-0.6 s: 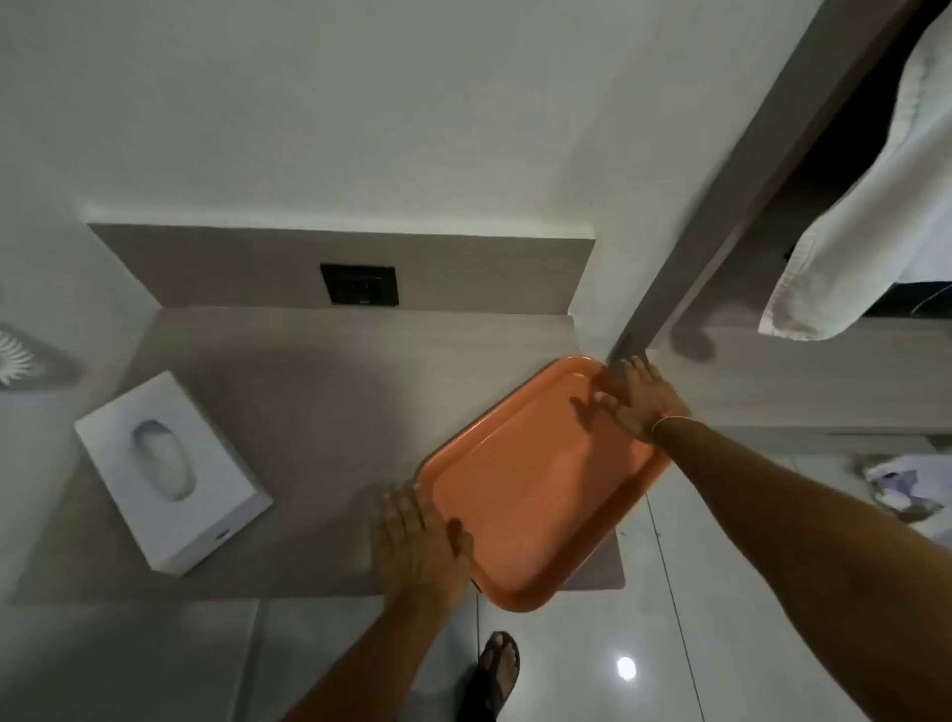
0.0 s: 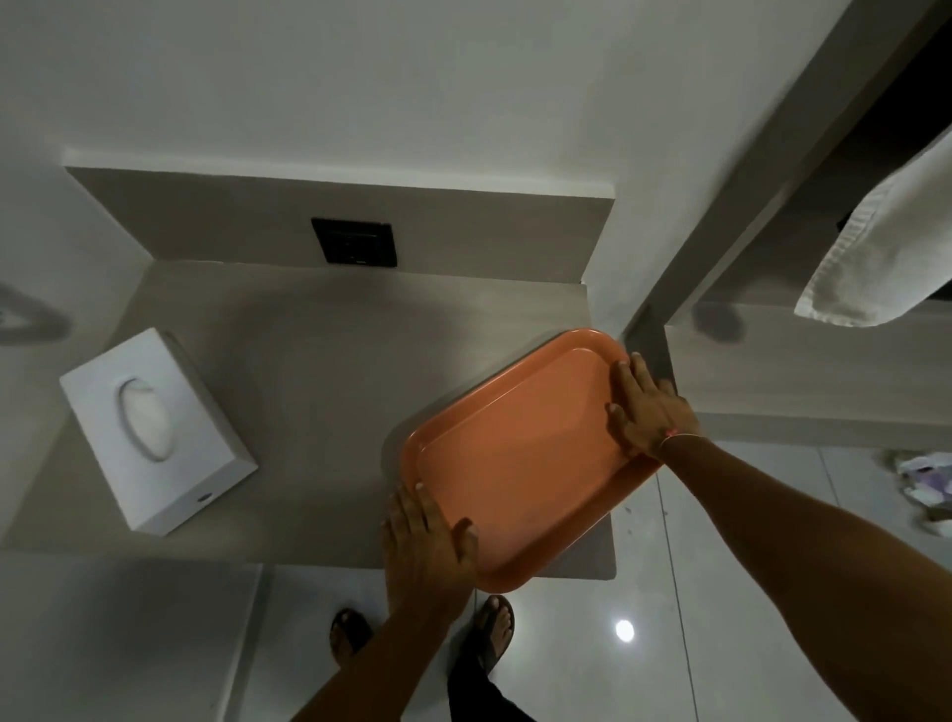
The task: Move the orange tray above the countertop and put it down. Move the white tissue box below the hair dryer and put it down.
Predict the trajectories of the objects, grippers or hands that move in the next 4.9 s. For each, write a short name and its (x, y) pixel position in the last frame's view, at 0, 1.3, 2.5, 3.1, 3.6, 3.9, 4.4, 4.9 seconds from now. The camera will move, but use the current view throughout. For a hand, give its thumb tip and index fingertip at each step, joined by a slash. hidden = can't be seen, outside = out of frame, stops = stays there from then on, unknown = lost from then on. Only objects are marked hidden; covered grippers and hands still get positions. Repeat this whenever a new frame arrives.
orange plastic tray: (533, 457) (364, 336) (372, 326) (381, 331) stops
white tissue box: (155, 429) (155, 429) (155, 429) (155, 429) (139, 426) (139, 417) (140, 333) (147, 329)
left hand: (468, 521)/(413, 484) (266, 321)/(266, 321) (345, 421)/(321, 371) (143, 467)/(80, 442) (114, 455)/(80, 429) (103, 447)/(77, 417) (104, 347)/(93, 308) (116, 345)/(107, 314)
right hand: (607, 406)/(623, 362) (455, 335)/(482, 323) (401, 418)/(427, 370) (215, 429)/(223, 372) (168, 429)/(169, 385) (166, 426)/(175, 382) (143, 348)/(173, 310) (147, 348)/(177, 310)

